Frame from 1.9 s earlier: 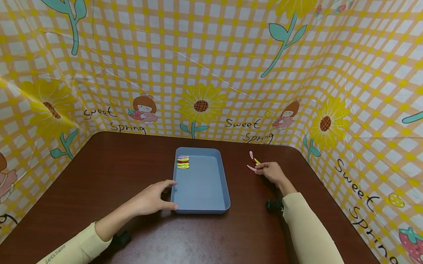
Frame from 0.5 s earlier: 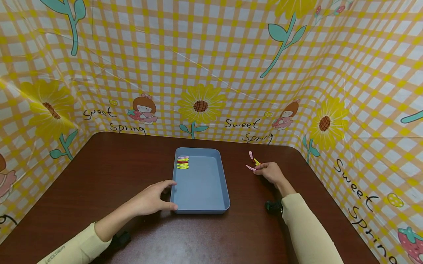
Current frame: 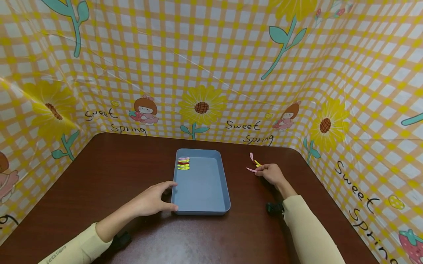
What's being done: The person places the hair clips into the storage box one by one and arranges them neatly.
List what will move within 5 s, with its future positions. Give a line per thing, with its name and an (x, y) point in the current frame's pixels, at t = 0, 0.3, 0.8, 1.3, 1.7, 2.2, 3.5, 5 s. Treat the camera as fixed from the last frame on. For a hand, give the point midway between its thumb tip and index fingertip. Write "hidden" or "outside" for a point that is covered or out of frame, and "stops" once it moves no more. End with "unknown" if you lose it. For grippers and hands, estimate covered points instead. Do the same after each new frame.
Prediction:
pink hair clip: (252, 170) (251, 170) (245, 164) (233, 156) (223, 152) (212, 150) (195, 154) (195, 158)
right hand: (266, 171) (266, 171) (259, 164) (248, 157) (237, 152) (227, 151) (212, 155) (211, 159)

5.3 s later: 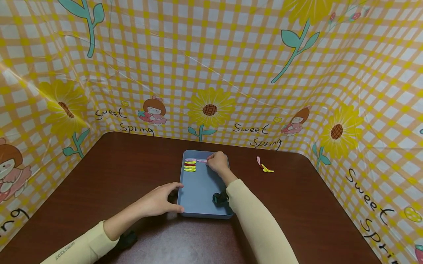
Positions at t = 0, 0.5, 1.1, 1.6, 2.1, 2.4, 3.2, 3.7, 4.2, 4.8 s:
right hand: (218, 161) (220, 159) (225, 156) (236, 156) (248, 157) (255, 157) (270, 161) (276, 164) (279, 167) (278, 168)

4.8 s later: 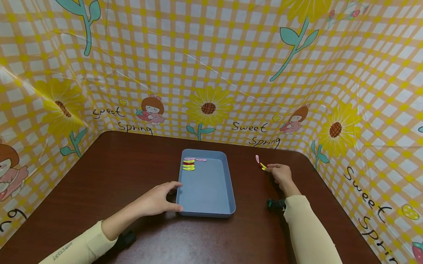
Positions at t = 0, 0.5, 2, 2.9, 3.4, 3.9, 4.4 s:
yellow hair clip: (263, 166) (263, 166) (265, 167) (261, 165) (255, 161) (249, 157) (241, 154)
right hand: (276, 167) (276, 168) (277, 168) (274, 165) (268, 162) (262, 158) (255, 154)

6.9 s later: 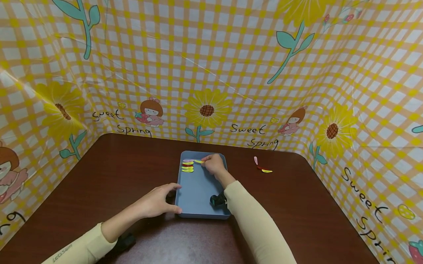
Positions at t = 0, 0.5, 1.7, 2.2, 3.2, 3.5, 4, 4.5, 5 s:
right hand: (213, 163) (213, 163) (218, 156) (232, 153) (258, 156) (263, 158) (271, 163) (277, 168) (280, 174)

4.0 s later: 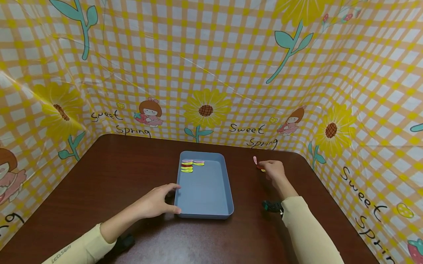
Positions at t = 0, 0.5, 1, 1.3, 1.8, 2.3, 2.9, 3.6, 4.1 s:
right hand: (270, 162) (276, 168) (279, 174) (281, 173) (276, 169) (273, 171) (276, 172) stops

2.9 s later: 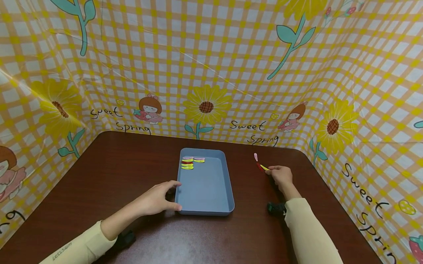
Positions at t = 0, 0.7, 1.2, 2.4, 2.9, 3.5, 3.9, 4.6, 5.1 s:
yellow hair clip: (265, 168) (265, 168) (265, 169) (253, 158) (243, 154) (228, 151) (215, 150) (202, 155) (199, 160)
right hand: (277, 169) (278, 170) (278, 170) (267, 160) (257, 155) (242, 152) (230, 151) (216, 156) (214, 161)

